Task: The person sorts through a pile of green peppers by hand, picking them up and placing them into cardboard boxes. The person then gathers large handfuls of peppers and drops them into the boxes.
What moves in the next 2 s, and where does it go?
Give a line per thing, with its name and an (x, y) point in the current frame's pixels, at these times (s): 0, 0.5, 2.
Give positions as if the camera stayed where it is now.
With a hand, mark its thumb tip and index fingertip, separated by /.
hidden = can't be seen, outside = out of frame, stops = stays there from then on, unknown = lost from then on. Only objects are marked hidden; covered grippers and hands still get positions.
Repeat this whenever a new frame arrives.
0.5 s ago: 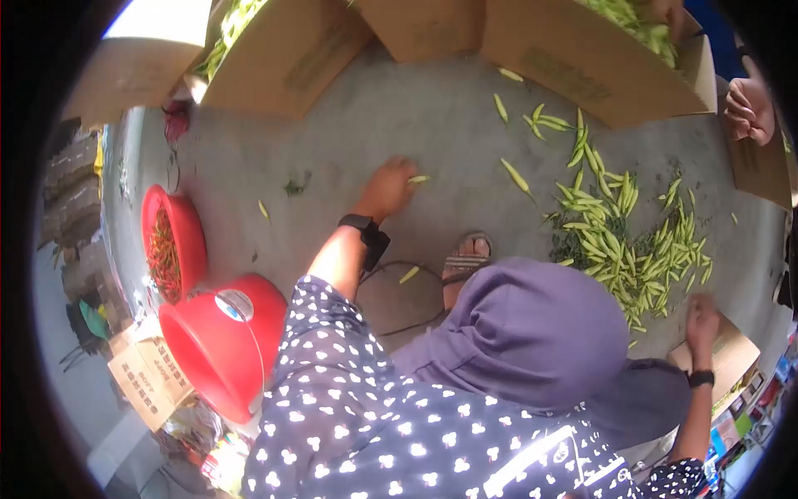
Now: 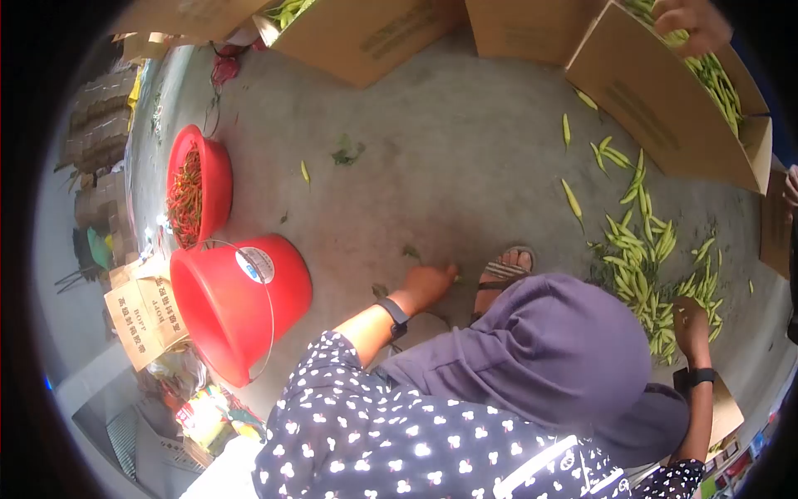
handful of green peppers: (704, 293) (704, 293) (719, 305)
left hand: (445, 274)/(441, 267) (313, 176)/(309, 177) (661, 229)/(663, 214)
right hand: (679, 312)/(677, 302) (682, 322)/(683, 316) (698, 293)/(714, 290)

